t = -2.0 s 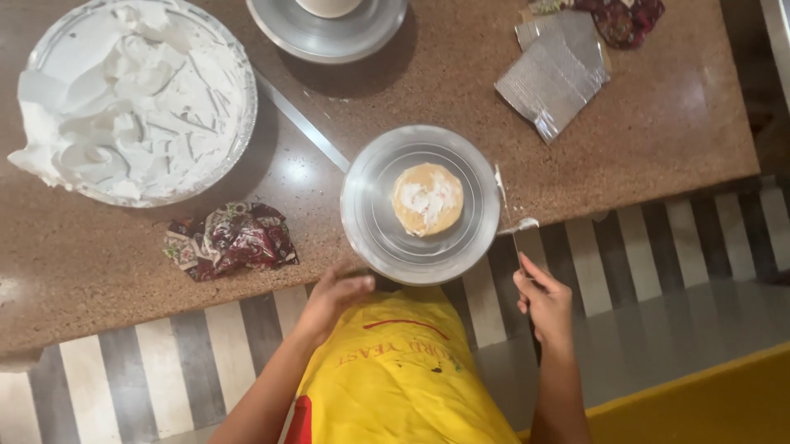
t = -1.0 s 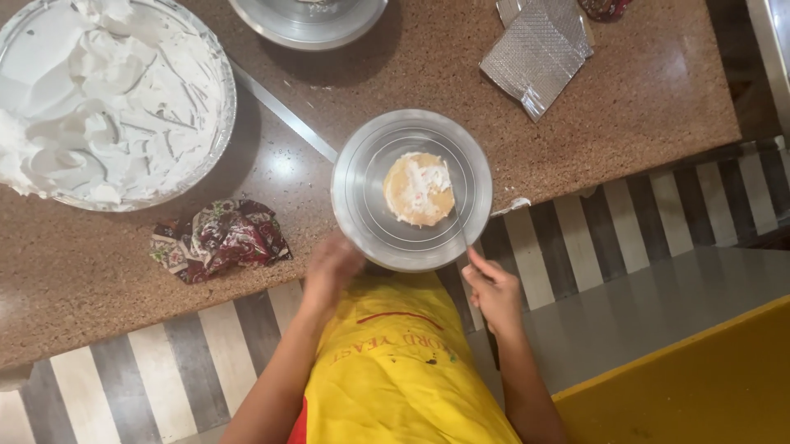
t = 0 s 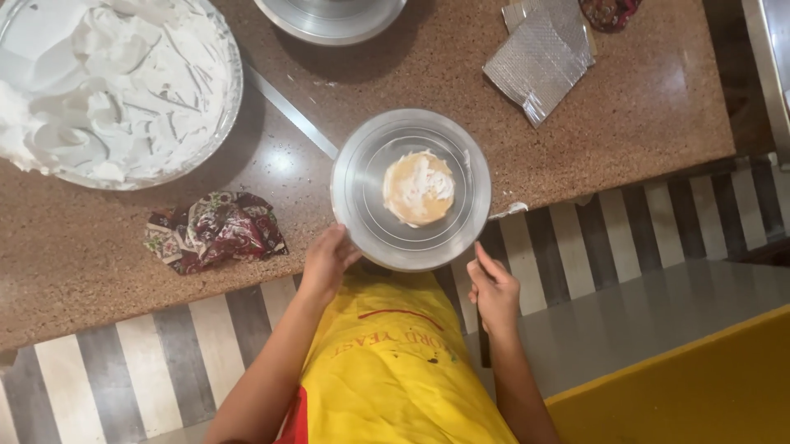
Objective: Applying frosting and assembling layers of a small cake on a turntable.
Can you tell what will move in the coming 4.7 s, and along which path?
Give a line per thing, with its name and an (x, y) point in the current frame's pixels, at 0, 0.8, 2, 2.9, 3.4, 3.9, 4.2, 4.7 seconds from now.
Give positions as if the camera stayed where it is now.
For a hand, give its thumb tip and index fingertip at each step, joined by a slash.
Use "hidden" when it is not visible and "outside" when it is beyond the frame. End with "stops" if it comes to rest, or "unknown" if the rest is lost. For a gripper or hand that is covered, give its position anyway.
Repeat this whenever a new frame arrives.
black-handled icing spatula: (476, 244) (466, 294) (460, 309) (515, 307) (490, 310) (471, 290) (489, 306) (470, 313)
left hand: (341, 227)/(351, 225) (347, 234)/(359, 237) (320, 292)/(324, 293) (353, 248)/(370, 261) (331, 197)/(343, 192) (341, 210)/(347, 199) (338, 188)/(344, 183) (330, 297)/(333, 290)
right hand: (470, 264)/(477, 244) (474, 300)/(468, 285) (474, 329)/(472, 313) (526, 316)/(526, 301) (505, 320)/(502, 303) (477, 293)/(471, 277) (500, 315)/(495, 301) (484, 330)/(481, 313)

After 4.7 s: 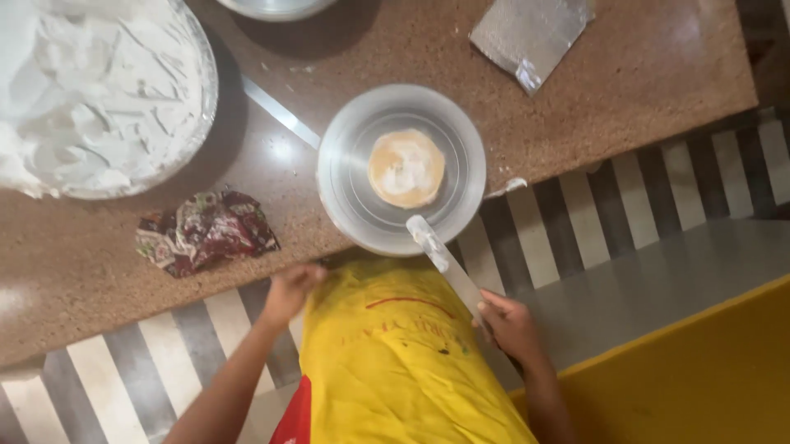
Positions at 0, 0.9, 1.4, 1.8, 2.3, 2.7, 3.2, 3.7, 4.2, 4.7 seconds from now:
black-handled icing spatula: (469, 294) (450, 282) (387, 265) (365, 277) (257, 257) (334, 245) (346, 244) (386, 253) (271, 218) (184, 239)
maroon patterned cloth: (206, 232) (206, 232) (185, 235) (201, 241) (204, 225) (197, 222) (205, 227) (190, 229) stops
large round tray of white frosting: (86, 84) (86, 84) (86, 84) (86, 84) (86, 84) (86, 84) (86, 84) (68, 72) (36, 61) (18, 86)
left hand: (325, 286)/(328, 279) (258, 226)/(267, 228) (154, 277)/(171, 269) (164, 252)/(190, 227) (185, 229)/(234, 221) (165, 234)/(181, 234) (232, 240)/(223, 239) (47, 200)/(58, 185) (23, 190)/(68, 166) (74, 204)/(100, 186)
right hand: (484, 311)/(481, 294) (468, 292)/(459, 279) (401, 277)/(398, 261) (380, 291)/(380, 274) (283, 272)/(263, 249) (357, 261)/(345, 241) (362, 275)/(362, 250) (404, 280)/(402, 272) (281, 247)/(289, 218) (163, 224)/(166, 204)

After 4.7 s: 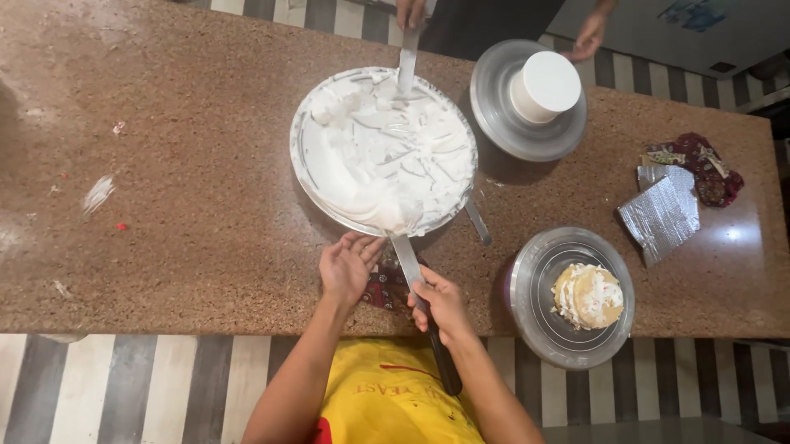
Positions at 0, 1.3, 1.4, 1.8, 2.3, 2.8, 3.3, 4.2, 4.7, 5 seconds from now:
black-handled icing spatula: (422, 300) (426, 245) (423, 262) (510, 336) (626, 378) (496, 302) (409, 303) (435, 290) (431, 226) (415, 263)
large round tray of white frosting: (384, 152) (369, 148) (370, 150) (403, 157) (403, 157) (394, 156) (383, 160) (347, 166) (357, 163) (362, 166)
left hand: (344, 238)/(362, 230) (305, 230)/(321, 215) (304, 230)/(319, 216) (371, 280)/(382, 274) (416, 293)/(425, 286) (340, 248)/(332, 221) (355, 275)/(355, 244) (349, 283)/(346, 254) (342, 278)/(336, 249) (343, 277)/(338, 246)
right hand: (415, 282)/(410, 264) (432, 249)/(422, 239) (425, 262)/(415, 250) (520, 343)/(514, 322) (624, 395)/(635, 378) (505, 320)/(502, 301) (416, 305)/(413, 290) (460, 323)/(442, 294) (437, 237)/(423, 225) (413, 262)/(402, 255)

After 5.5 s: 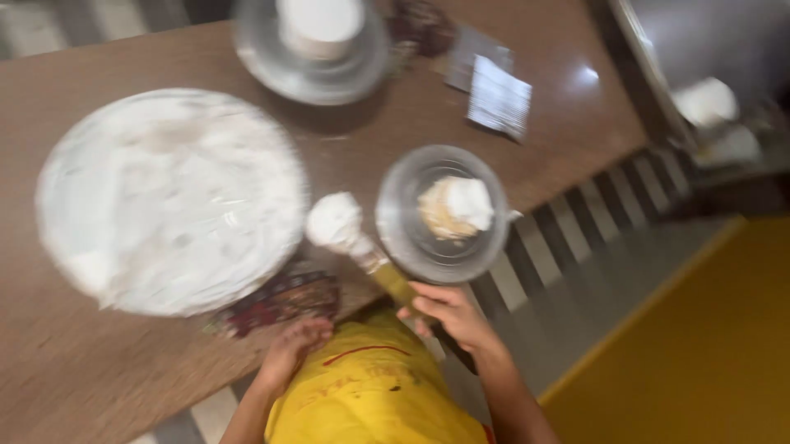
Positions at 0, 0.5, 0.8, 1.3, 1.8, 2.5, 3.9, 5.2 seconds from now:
black-handled icing spatula: (405, 292) (506, 285) (364, 252) (230, 235) (273, 244) (414, 298) (510, 286) (495, 283)
small layered sponge cake: (454, 208) (454, 208) (454, 208) (454, 208) (454, 208) (454, 208) (455, 206) (476, 213)
large round tray of white frosting: (173, 201) (173, 201) (165, 203) (144, 213) (155, 202) stops
left hand: (304, 323)/(320, 316) (344, 323)/(352, 316) (207, 317)/(191, 301) (178, 320)/(157, 305) (175, 324)/(153, 304) (331, 323)/(337, 316) (394, 258)/(395, 263) (429, 323)/(426, 330)
right hand: (419, 304)/(408, 286) (513, 297)/(514, 278) (387, 263)/(365, 247) (230, 230)/(219, 234) (262, 246)/(259, 247) (426, 306)/(419, 287) (499, 303)/(505, 284) (491, 306)/(495, 285)

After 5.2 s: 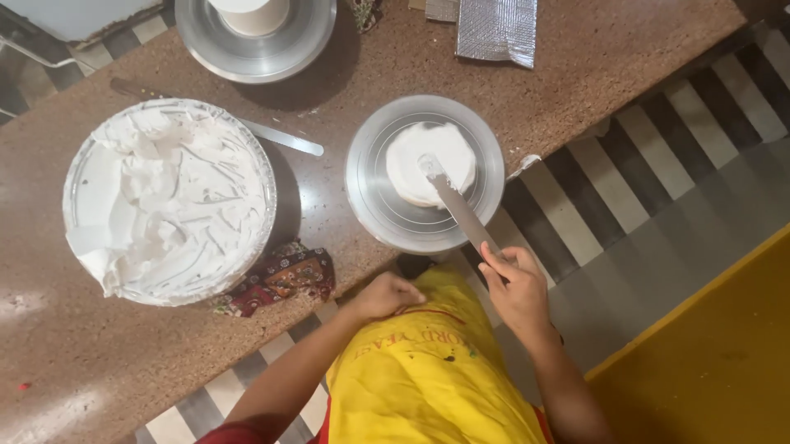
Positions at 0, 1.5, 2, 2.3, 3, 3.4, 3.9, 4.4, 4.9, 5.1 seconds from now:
black-handled icing spatula: (483, 241) (473, 251) (468, 252) (484, 278) (151, 165) (216, 179) (300, 131) (398, 105) (405, 93) (412, 101)
metal cake turntable with purple base: (426, 174) (428, 178) (434, 174) (416, 172) (379, 191) (379, 191) (369, 183) (343, 156) (336, 155) (324, 155)
small layered sponge cake: (431, 163) (438, 171) (446, 165) (406, 166) (296, 219) (296, 219) (301, 181) (268, 149) (272, 147) (260, 149)
large round tray of white frosting: (170, 201) (170, 201) (170, 201) (170, 201) (190, 187) (180, 187) (185, 192) stops
left hand: (418, 288)/(416, 295) (410, 295)/(417, 304) (406, 276)/(418, 265) (373, 221)/(362, 194) (218, 282)/(204, 273) (204, 285)/(187, 269) (398, 226)/(405, 214) (371, 198)/(381, 181) (370, 189)/(377, 174) (373, 199)/(378, 188)
right hand: (480, 267)/(482, 243) (468, 272)/(471, 250) (472, 279)/(472, 258) (507, 297)/(494, 282) (161, 174)/(136, 181) (209, 184)/(208, 186) (307, 131)/(304, 127) (395, 131)/(394, 121) (409, 108)/(397, 104) (420, 105)/(415, 104)

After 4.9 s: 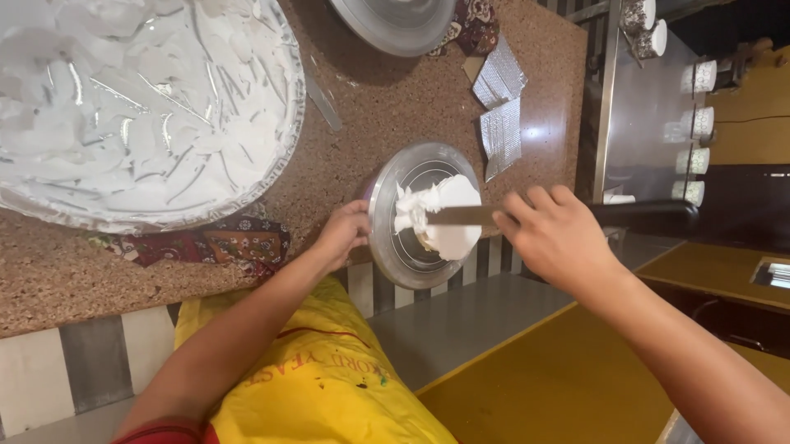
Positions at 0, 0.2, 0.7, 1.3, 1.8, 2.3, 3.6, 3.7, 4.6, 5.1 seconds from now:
black-handled icing spatula: (525, 216) (501, 210) (507, 215) (494, 242) (469, 188) (147, 38) (541, 176) (520, 190) (510, 193) (503, 214)
metal cake turntable with purple base: (425, 216) (419, 212) (407, 210) (404, 213) (389, 228) (353, 249) (416, 211) (420, 210) (415, 193) (407, 194)
small layered sponge cake: (448, 217) (437, 212) (422, 214) (414, 216) (404, 234) (372, 246) (437, 214) (439, 210) (431, 194) (421, 196)
large round tray of white frosting: (123, 86) (123, 86) (123, 86) (123, 86) (123, 86) (105, 79) (126, 89) stops
left hand: (371, 226)/(380, 213) (371, 238)/(375, 226) (375, 251)/(377, 236) (367, 218)/(367, 201) (371, 235)/(376, 227) (147, 247)/(109, 218) (372, 233)/(386, 222) (373, 224)/(387, 211) (383, 241)/(382, 223) (378, 212)/(360, 182)
right hand: (523, 230)/(506, 214) (513, 222)/(498, 210) (495, 229)/(474, 215) (489, 256)/(475, 235) (491, 219)/(471, 195) (175, 56)/(114, 38) (531, 190)/(516, 176) (516, 197)/(481, 188) (504, 211)/(488, 204) (483, 216)/(508, 223)

